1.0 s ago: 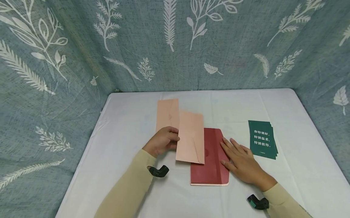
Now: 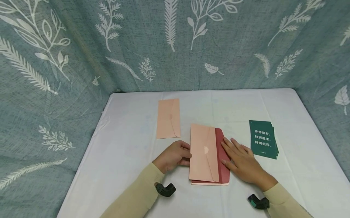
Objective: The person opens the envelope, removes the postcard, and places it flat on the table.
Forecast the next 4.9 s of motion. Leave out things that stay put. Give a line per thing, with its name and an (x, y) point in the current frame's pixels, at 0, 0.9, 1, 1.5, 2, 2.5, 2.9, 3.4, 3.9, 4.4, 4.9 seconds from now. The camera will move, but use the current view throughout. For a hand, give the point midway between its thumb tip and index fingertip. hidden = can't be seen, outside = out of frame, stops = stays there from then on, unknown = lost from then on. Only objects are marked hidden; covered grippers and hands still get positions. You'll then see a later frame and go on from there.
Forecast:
left hand: (184, 151) (191, 147) (193, 149) (195, 158) unknown

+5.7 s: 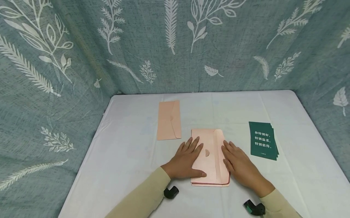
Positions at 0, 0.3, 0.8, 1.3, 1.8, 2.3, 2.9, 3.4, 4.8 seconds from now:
left hand: (197, 157) (202, 154) (205, 153) (204, 152) (209, 156) stops

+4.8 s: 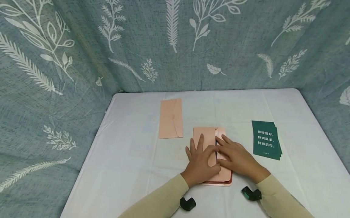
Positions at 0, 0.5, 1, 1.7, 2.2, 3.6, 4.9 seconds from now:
blue postcard with white text: hidden (218, 148) (220, 150) (222, 153) hidden (226, 154) (226, 153)
right hand: (206, 151) (210, 149) (213, 151) (217, 154) unknown

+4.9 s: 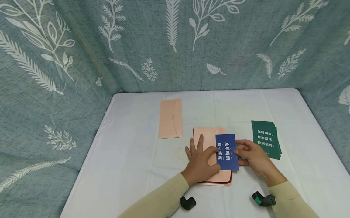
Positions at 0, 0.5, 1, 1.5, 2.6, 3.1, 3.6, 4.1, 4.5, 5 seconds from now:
blue postcard with white text: (226, 152) (229, 152) (235, 150) (243, 148) (264, 141) (267, 142) stops
right hand: (226, 144) (229, 144) (236, 143) (244, 142) (265, 135) (269, 136) (267, 138) (258, 136) (235, 140) (216, 151)

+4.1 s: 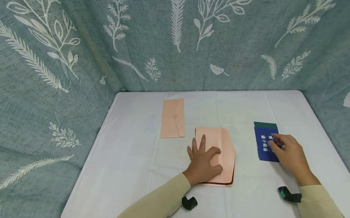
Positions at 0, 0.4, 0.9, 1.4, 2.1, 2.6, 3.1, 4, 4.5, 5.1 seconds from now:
left hand: (211, 158) (211, 158) (211, 158) (211, 155) (183, 128) (168, 120) (147, 111) (158, 112) (163, 121) (162, 122)
right hand: (260, 138) (237, 142) (218, 152) stops

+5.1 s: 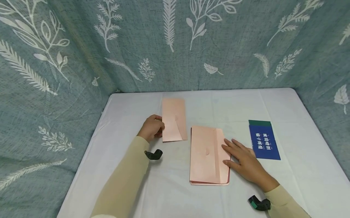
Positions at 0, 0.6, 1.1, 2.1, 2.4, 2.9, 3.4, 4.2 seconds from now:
pink envelope: (174, 120) (175, 117) (174, 113) (187, 123) (193, 132) (202, 147) (204, 152) (204, 153)
left hand: (158, 123) (158, 120) (157, 117) (169, 126) (174, 134) (182, 148) (181, 151) (193, 150)

